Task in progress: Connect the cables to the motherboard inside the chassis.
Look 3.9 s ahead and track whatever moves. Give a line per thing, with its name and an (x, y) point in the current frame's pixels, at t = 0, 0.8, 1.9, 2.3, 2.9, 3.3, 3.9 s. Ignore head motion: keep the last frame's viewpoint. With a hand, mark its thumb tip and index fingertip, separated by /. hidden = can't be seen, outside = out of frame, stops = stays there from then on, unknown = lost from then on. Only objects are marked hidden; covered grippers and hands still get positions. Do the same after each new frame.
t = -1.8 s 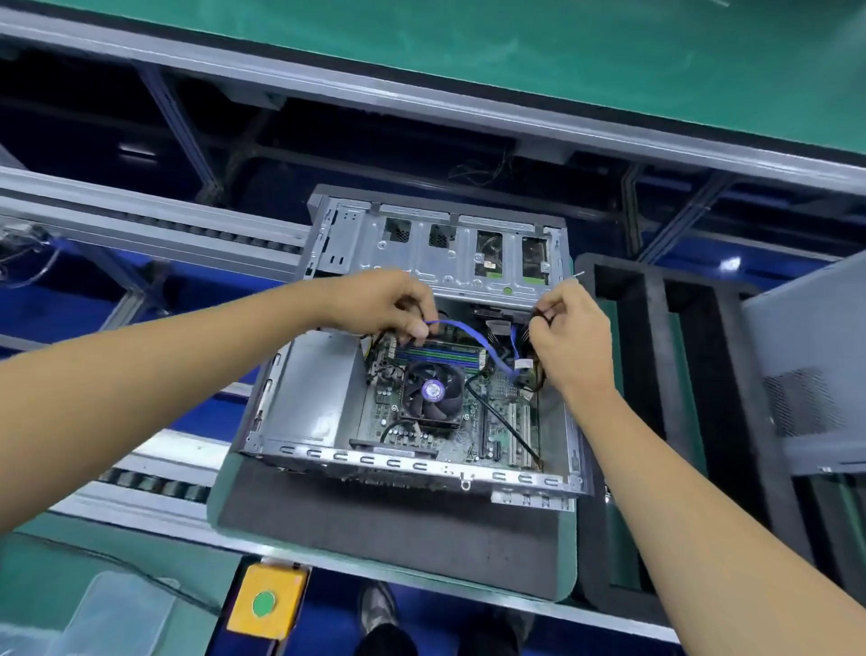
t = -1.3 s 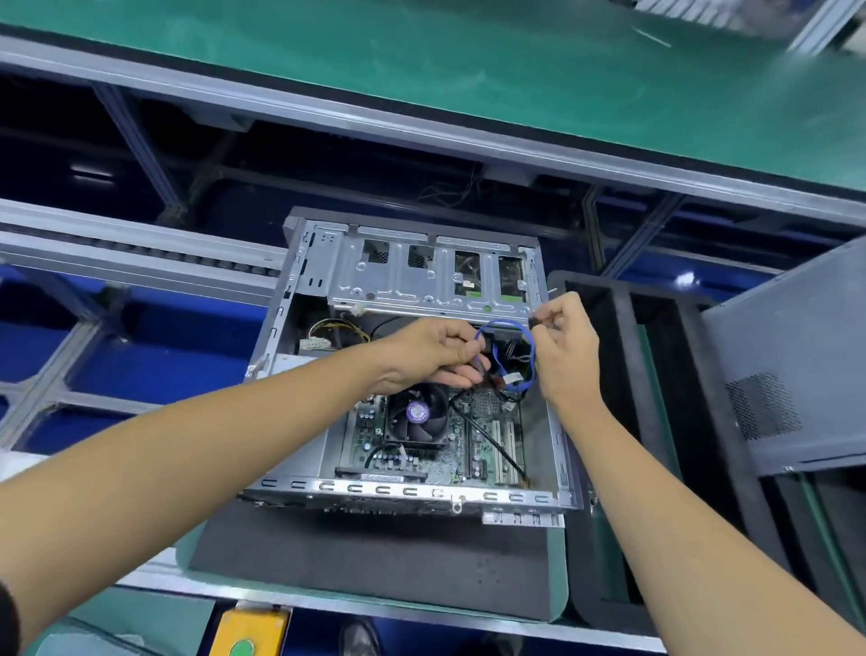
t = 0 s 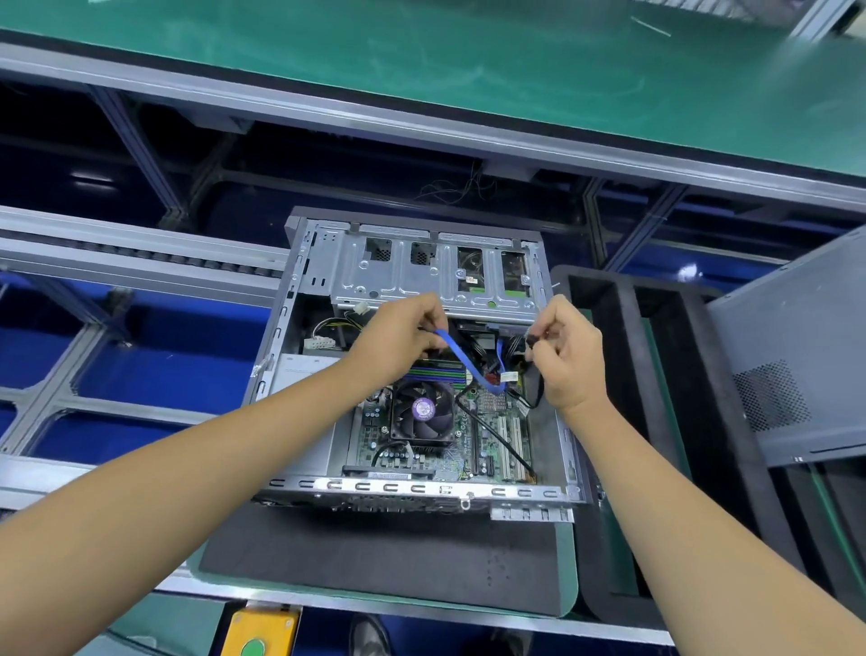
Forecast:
blue SATA cable: (476, 373) (479, 325) (428, 324) (493, 333) (502, 343) stops
black cable: (396, 320) (396, 320) (394, 317) (429, 322) (427, 332) (435, 335) (445, 343)
left hand: (431, 339)/(438, 335) (422, 320)/(424, 311) (406, 284)/(408, 307) (411, 291)/(393, 341) (416, 340)/(393, 347) (413, 343)/(409, 343) (432, 331)/(429, 318)
right hand: (541, 347)/(537, 337) (494, 380)/(508, 359) (437, 336)/(427, 346) (487, 314)/(474, 326) (498, 292)/(501, 314) stops

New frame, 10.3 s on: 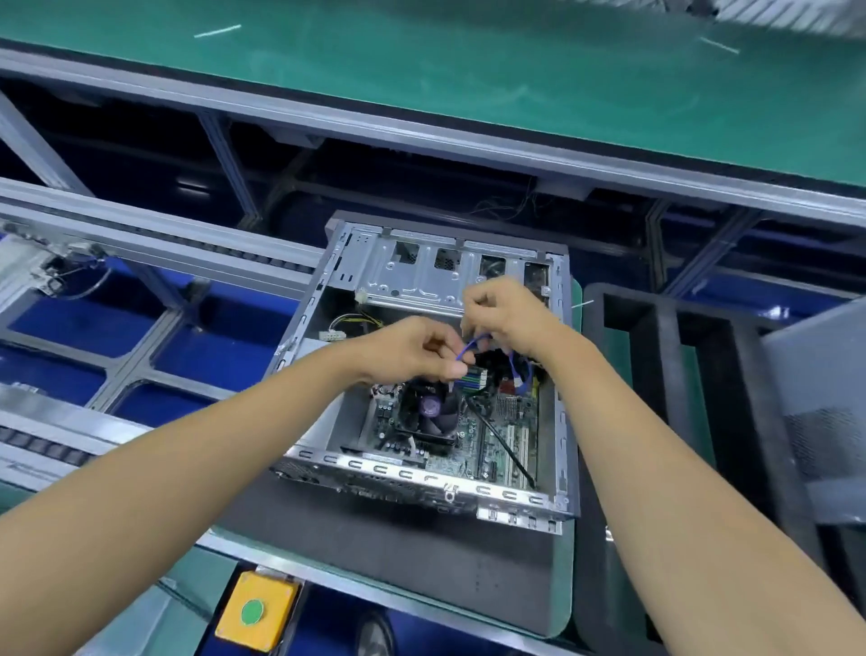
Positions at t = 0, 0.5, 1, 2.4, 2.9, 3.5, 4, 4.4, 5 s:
blue SATA cable: (506, 354) (546, 410) (553, 401) (552, 415) (553, 410) (553, 415) stops
left hand: (461, 374)/(465, 363) (513, 414)/(524, 411) (521, 410)/(527, 405) (528, 429)/(520, 420) (511, 425)/(534, 429) (533, 437)/(532, 421) (531, 438)/(533, 420) (537, 436)/(532, 424) (532, 440)/(522, 428)
right hand: (466, 315)/(473, 327) (505, 286)/(497, 300) (511, 282)/(499, 294) (519, 277)/(500, 288) (520, 277)/(505, 283) stops

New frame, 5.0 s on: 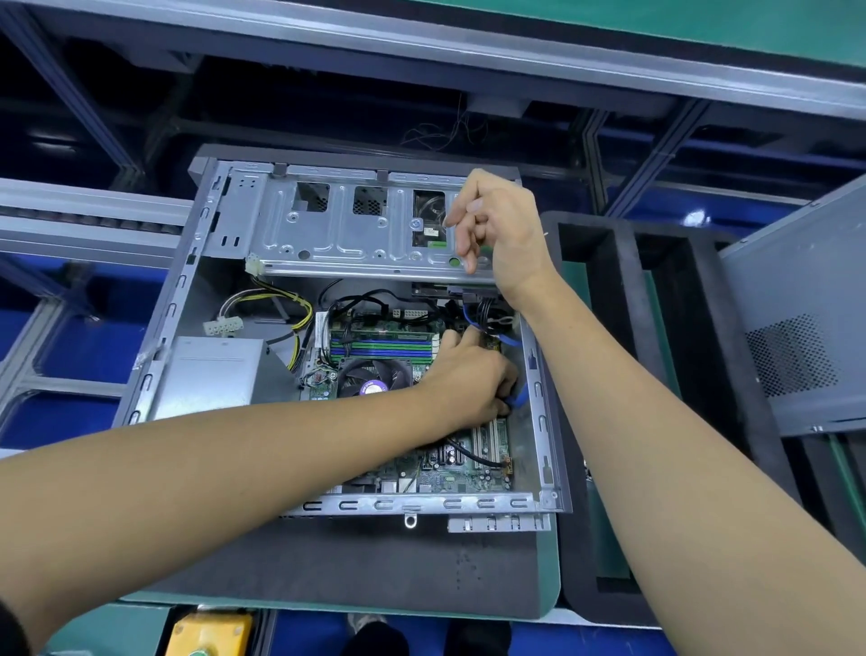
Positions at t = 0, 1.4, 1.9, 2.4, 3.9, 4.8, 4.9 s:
black cable: (365, 298) (365, 298) (365, 298) (376, 299) (358, 304) (325, 305) (327, 304)
left hand: (499, 409)/(488, 399) (498, 403)/(500, 391) (469, 436)/(462, 431) (371, 344)/(360, 311) (355, 329)/(363, 303) (326, 317)/(305, 303) (319, 321)/(300, 308)

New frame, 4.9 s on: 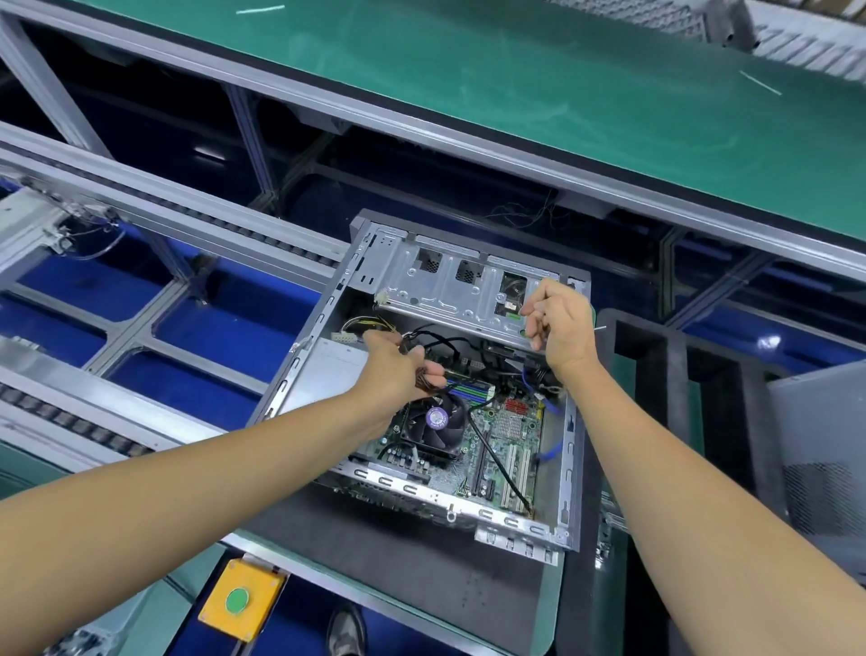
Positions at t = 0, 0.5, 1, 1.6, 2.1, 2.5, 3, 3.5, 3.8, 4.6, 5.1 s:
black cable: (433, 341) (450, 355) (445, 343) (448, 338) (448, 338) (448, 338) (448, 338) (448, 338) (448, 338) hidden hidden
yellow and black power cable with white connectors: (371, 322) (371, 322) (371, 322) (387, 335) (391, 332) (390, 339) (402, 347) (435, 359) (401, 334) (435, 357) (466, 366)
left hand: (413, 351)/(402, 338) (460, 385)/(445, 367) (494, 403)/(462, 380) (339, 324)/(354, 328) (356, 338)/(365, 331) (374, 373)/(379, 347) (398, 360)/(392, 361) (427, 389)/(409, 374) (404, 343)/(382, 343) (422, 367)/(419, 367) (436, 354)/(454, 363)
right hand: (541, 309)/(526, 316) (539, 311)/(525, 317) (539, 312)/(523, 320) (539, 312)/(523, 319) (537, 309)/(522, 317) (536, 309)/(521, 317) (538, 309)/(521, 317) (516, 326)/(506, 329) (409, 379)/(416, 340) (450, 367)/(456, 363) (468, 383)/(464, 394)

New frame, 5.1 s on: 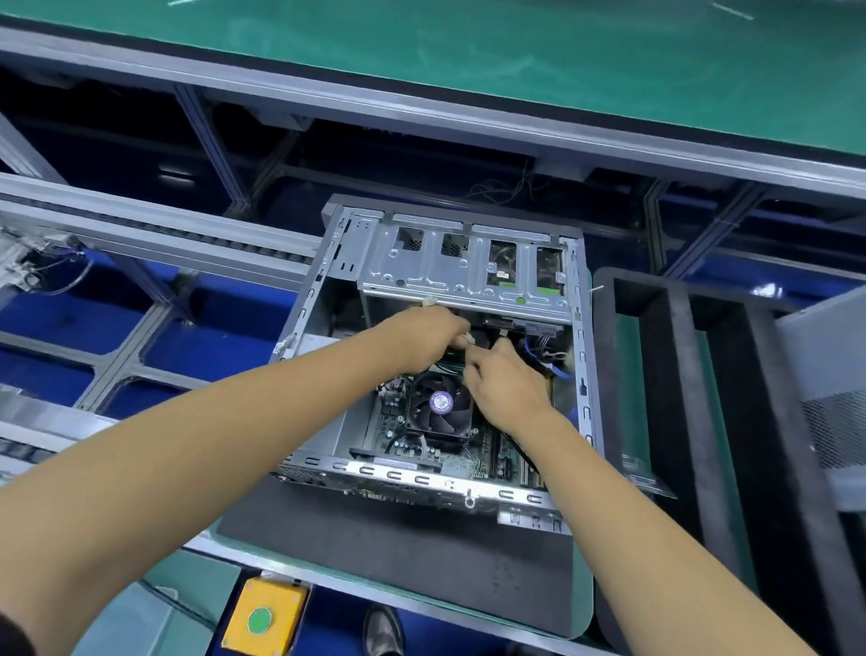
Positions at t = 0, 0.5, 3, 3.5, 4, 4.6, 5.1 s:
yellow and black power cable with white connectors: (464, 344) (465, 356) (459, 358) stops
right hand: (469, 362)/(466, 374) (492, 365)/(489, 387) (450, 366)/(466, 372) (449, 366)/(464, 373) (450, 367)/(466, 372) (452, 369)/(466, 382) (449, 369)/(466, 381)

